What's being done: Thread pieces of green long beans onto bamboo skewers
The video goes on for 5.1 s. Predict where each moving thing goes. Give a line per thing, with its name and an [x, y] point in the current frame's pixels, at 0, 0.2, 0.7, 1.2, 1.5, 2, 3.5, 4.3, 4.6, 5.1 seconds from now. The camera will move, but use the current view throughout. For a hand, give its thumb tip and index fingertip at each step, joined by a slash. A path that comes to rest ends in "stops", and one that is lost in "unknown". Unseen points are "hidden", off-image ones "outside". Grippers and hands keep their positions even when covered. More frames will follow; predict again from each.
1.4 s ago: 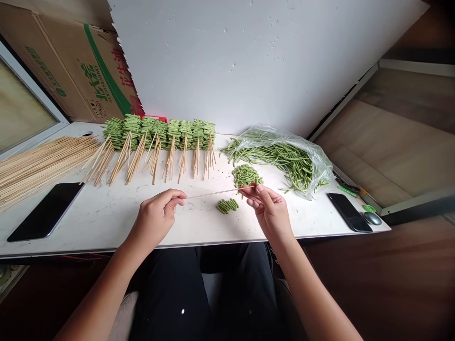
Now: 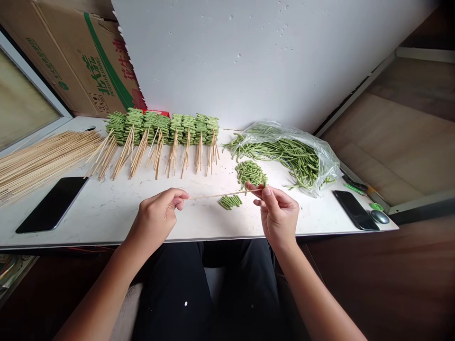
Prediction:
bamboo skewer: [220, 194] [222, 195] [224, 191] [224, 195] [224, 198] [235, 194] [237, 198] [213, 191] stops
green bean piece: [262, 188] [262, 188] [272, 179] [271, 183] [267, 188] [267, 189] [230, 197] [212, 190] stops
left hand: [167, 203]/[185, 199] [166, 206]/[186, 201] [182, 199]/[190, 200] [171, 205]/[190, 205] [171, 210]/[189, 211] [184, 206]/[195, 208] [199, 207]/[202, 211] [186, 199]/[190, 200] stops
right hand: [264, 188]/[259, 187] [263, 190]/[259, 188] [272, 182]/[269, 183] [271, 186]/[267, 186] [267, 190]/[264, 190] [265, 195]/[267, 188] [231, 205]/[233, 202] [246, 195]/[241, 192] [245, 196]/[241, 195] [244, 203]/[240, 194]

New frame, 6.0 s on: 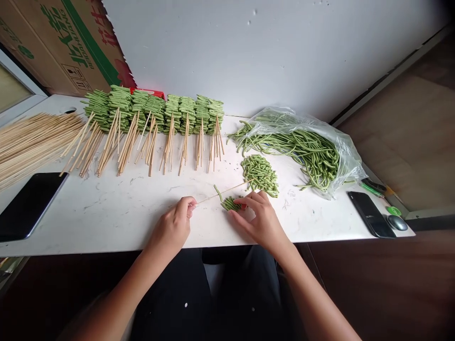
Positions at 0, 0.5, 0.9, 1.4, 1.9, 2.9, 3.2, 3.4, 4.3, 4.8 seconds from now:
bamboo skewer: [219, 194] [219, 194] [219, 195] [220, 196] [227, 197] stops
green bean piece: hidden hidden [245, 202] [247, 199] [269, 182] [265, 187] stops
right hand: [233, 209]/[233, 204] [256, 198]/[250, 195] [249, 201]/[246, 198] [250, 198]/[249, 194] [273, 183]/[268, 178] [269, 186]/[261, 185] [269, 186]/[260, 186] [269, 186]/[259, 186] [268, 185]/[261, 185] [267, 187]/[263, 186]

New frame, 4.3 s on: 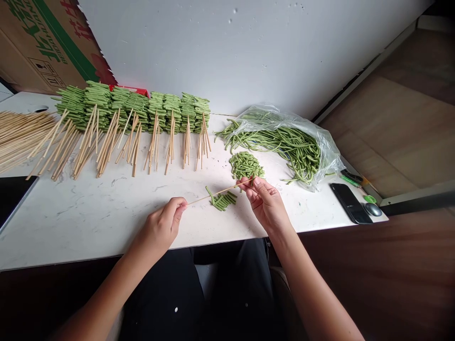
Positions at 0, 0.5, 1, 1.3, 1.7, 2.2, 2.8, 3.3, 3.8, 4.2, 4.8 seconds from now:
bamboo skewer: [216, 193] [216, 194] [215, 196] [215, 196] [214, 197] [214, 197] [215, 196] [214, 196] [212, 194] [214, 196] [220, 205]
green bean piece: [210, 194] [210, 195] [209, 196] [208, 196] [207, 198] [206, 199] [207, 198] [204, 197] [200, 196] [202, 200] [209, 207]
green bean piece: [251, 182] [252, 181] [249, 184] [248, 185] [246, 185] [246, 184] [247, 185] [244, 185] [242, 187] [239, 189] [215, 205]
left hand: [183, 208]/[185, 207] [182, 208]/[185, 207] [174, 211]/[182, 211] [170, 213]/[182, 211] [166, 217]/[180, 213] [165, 218]/[179, 214] [169, 212]/[181, 210] [170, 209]/[179, 211] [167, 207]/[177, 210] [163, 211]/[177, 212] [166, 215]/[182, 215]
right hand: [254, 178]/[248, 179] [253, 180]/[249, 180] [251, 182]/[248, 184] [250, 183]/[246, 184] [248, 184]/[244, 185] [247, 187]/[245, 186] [249, 186]/[246, 185] [245, 187]/[243, 187] [242, 193]/[241, 185] [238, 195]/[237, 189] [220, 212]/[216, 203]

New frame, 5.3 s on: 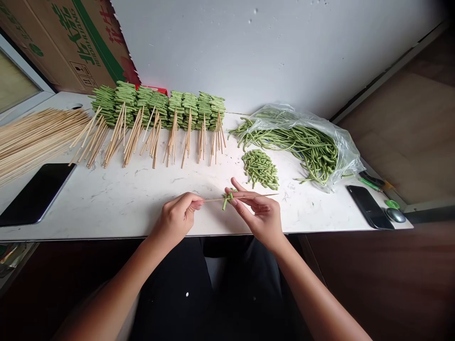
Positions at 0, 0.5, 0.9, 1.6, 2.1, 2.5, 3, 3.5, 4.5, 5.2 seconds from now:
bamboo skewer: [237, 197] [234, 197] [236, 198] [233, 197] [229, 189] [230, 195] [222, 189] [220, 181] [219, 181] [228, 188]
green bean piece: [225, 202] [225, 198] [226, 198] [225, 197] [220, 190] [228, 193] [247, 190] [277, 166] hidden hidden
green bean piece: [231, 196] [229, 196] [230, 196] [229, 196] [224, 190] [232, 193] [249, 190] [280, 166] hidden hidden
green bean piece: hidden hidden hidden hidden hidden hidden hidden [245, 190] [242, 192] [263, 179]
left hand: [192, 201]/[201, 204] [193, 200]/[201, 203] [188, 202]/[201, 205] [194, 199]/[202, 201] [194, 197]/[198, 199] [202, 203]/[206, 204] [198, 200]/[201, 201] [194, 197]/[197, 198] [195, 196]/[197, 197] [199, 200]/[201, 201]
right hand: [234, 204]/[230, 195] [230, 201]/[229, 196] [229, 203]/[228, 199] [232, 204]/[232, 189] [246, 189]/[246, 183] [229, 200]/[228, 204] [249, 186]/[245, 195] [275, 167]/[278, 176] [245, 192]/[244, 192] [268, 180]/[260, 178]

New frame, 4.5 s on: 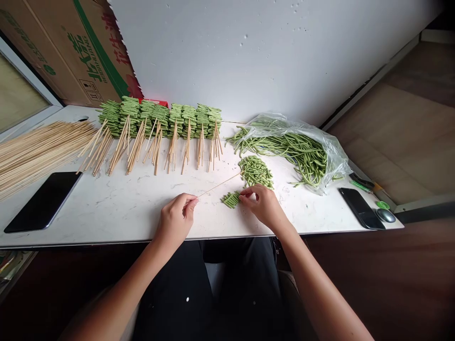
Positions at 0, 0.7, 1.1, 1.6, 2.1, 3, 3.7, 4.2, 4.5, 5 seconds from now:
bamboo skewer: [217, 186] [225, 192] [227, 194] [227, 194] [228, 196] [228, 195] [225, 197] [226, 198] [227, 197] [230, 200]
green bean piece: [239, 196] [258, 184] [258, 186] [258, 186] [259, 189] [258, 188] [257, 189] [253, 192] [248, 193] [239, 199]
left hand: [194, 200]/[196, 201] [198, 204]/[200, 204] [200, 204]/[203, 206] [199, 205]/[203, 207] [198, 204]/[202, 208] [199, 204]/[202, 203] [192, 204]/[202, 207] [184, 210]/[200, 209] [194, 205]/[202, 208] [196, 206]/[204, 209]
right hand: [242, 196]/[241, 195] [261, 184]/[255, 182] [261, 184]/[255, 183] [261, 185]/[256, 184] [261, 189]/[258, 187] [262, 187]/[260, 187] [259, 187]/[258, 188] [253, 191]/[255, 192] [248, 193]/[249, 196] [237, 200]/[239, 204]

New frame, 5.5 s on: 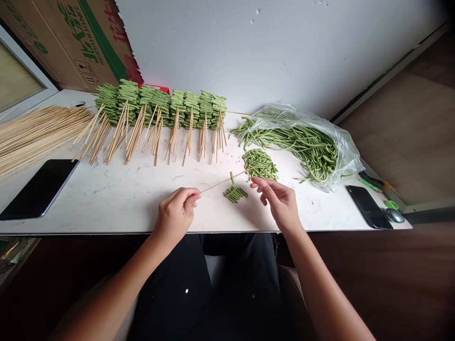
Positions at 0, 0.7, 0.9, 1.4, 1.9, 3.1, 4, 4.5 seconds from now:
bamboo skewer: [223, 182] [223, 182] [225, 183] [228, 189] [231, 188] stops
green bean piece: [232, 178] [232, 178] [233, 180] [237, 186] [238, 187] stops
green bean piece: [244, 192] [244, 192] [265, 180] [274, 178] [269, 181] [266, 181] [265, 181] [261, 183]
right hand: [256, 184]/[250, 182] [250, 188]/[247, 186] [263, 180]/[261, 178] [277, 176]/[272, 178] [273, 178]/[270, 182] [267, 179]/[263, 181] [267, 181]/[261, 182] [264, 182]/[258, 184]

